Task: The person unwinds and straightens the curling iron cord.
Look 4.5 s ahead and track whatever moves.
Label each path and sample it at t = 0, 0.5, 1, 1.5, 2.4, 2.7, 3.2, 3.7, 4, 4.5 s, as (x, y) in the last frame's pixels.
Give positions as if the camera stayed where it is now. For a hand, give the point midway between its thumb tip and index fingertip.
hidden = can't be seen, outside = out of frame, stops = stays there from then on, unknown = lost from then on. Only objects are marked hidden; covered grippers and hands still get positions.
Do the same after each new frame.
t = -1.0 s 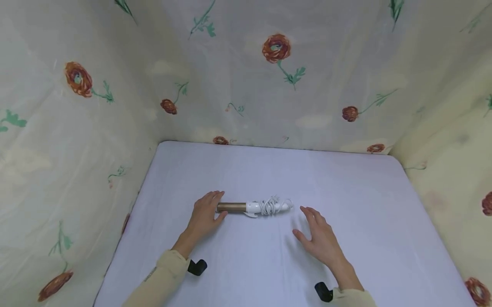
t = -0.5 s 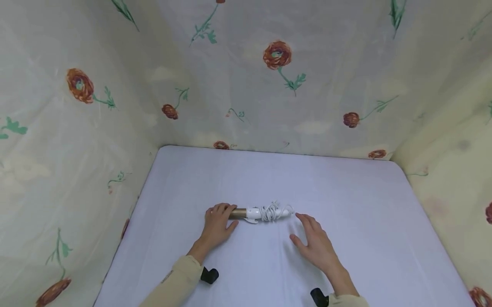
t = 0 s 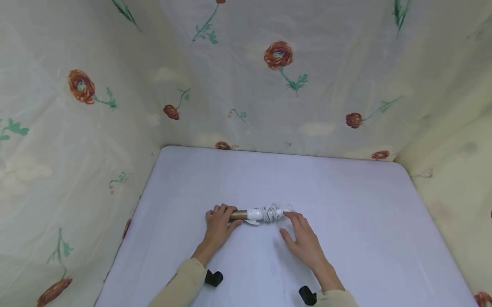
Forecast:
white and gold curling iron with cord: (253, 215) (254, 209) (257, 198) (254, 187) (250, 188) (250, 192) (251, 197) (252, 203) (250, 205) (249, 206)
left hand: (250, 210) (252, 205) (254, 195) (252, 185) (247, 185) (247, 188) (248, 192) (249, 197) (247, 198) (247, 200)
right hand: (288, 217) (277, 205) (284, 195) (285, 192) (291, 184) (292, 179) (295, 176) stops

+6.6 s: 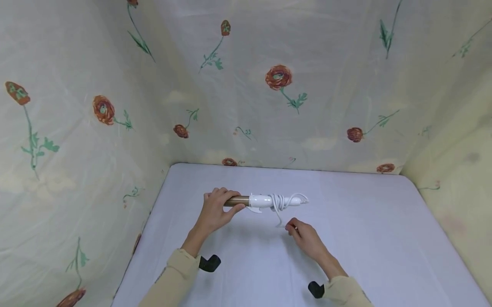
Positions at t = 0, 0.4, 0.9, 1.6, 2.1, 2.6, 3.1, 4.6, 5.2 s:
white and gold curling iron with cord: (256, 201) (255, 201) (255, 201) (256, 203) (257, 204) (256, 205) (257, 208) (257, 216) (259, 212)
left hand: (252, 198) (252, 197) (252, 198) (255, 199) (256, 200) (254, 201) (255, 203) stops
right hand: (293, 223) (289, 227) (282, 224) (286, 217) (290, 214) (292, 205) (295, 199) (297, 195) (295, 201)

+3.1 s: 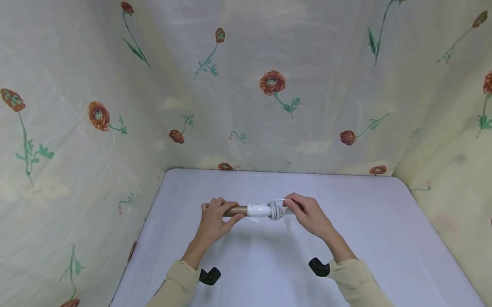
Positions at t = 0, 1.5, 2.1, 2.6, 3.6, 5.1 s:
right hand: (290, 201) (292, 197) (291, 204) (290, 212) (281, 232) (284, 240)

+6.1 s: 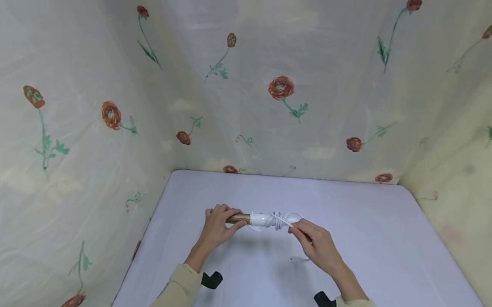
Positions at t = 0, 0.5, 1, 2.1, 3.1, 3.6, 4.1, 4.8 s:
right hand: (296, 227) (304, 216) (306, 208) (304, 203) (301, 215) (300, 225) (298, 231) (289, 230)

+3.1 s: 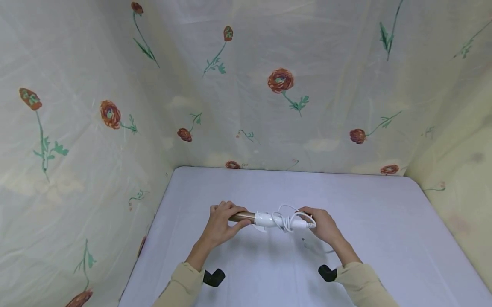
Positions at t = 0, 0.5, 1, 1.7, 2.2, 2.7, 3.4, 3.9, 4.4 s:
right hand: (304, 210) (303, 220) (301, 226) (292, 225) (285, 232) (284, 241) (289, 233) (292, 223) (296, 213)

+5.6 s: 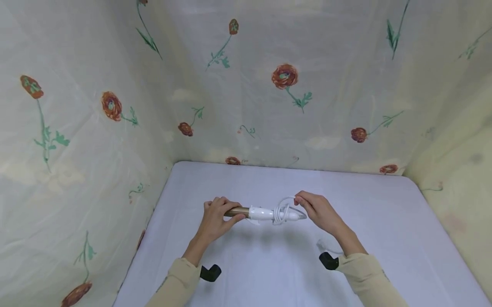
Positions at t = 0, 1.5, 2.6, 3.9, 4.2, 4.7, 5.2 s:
right hand: (301, 199) (303, 210) (297, 228) (299, 233) (299, 224) (309, 204) (317, 191)

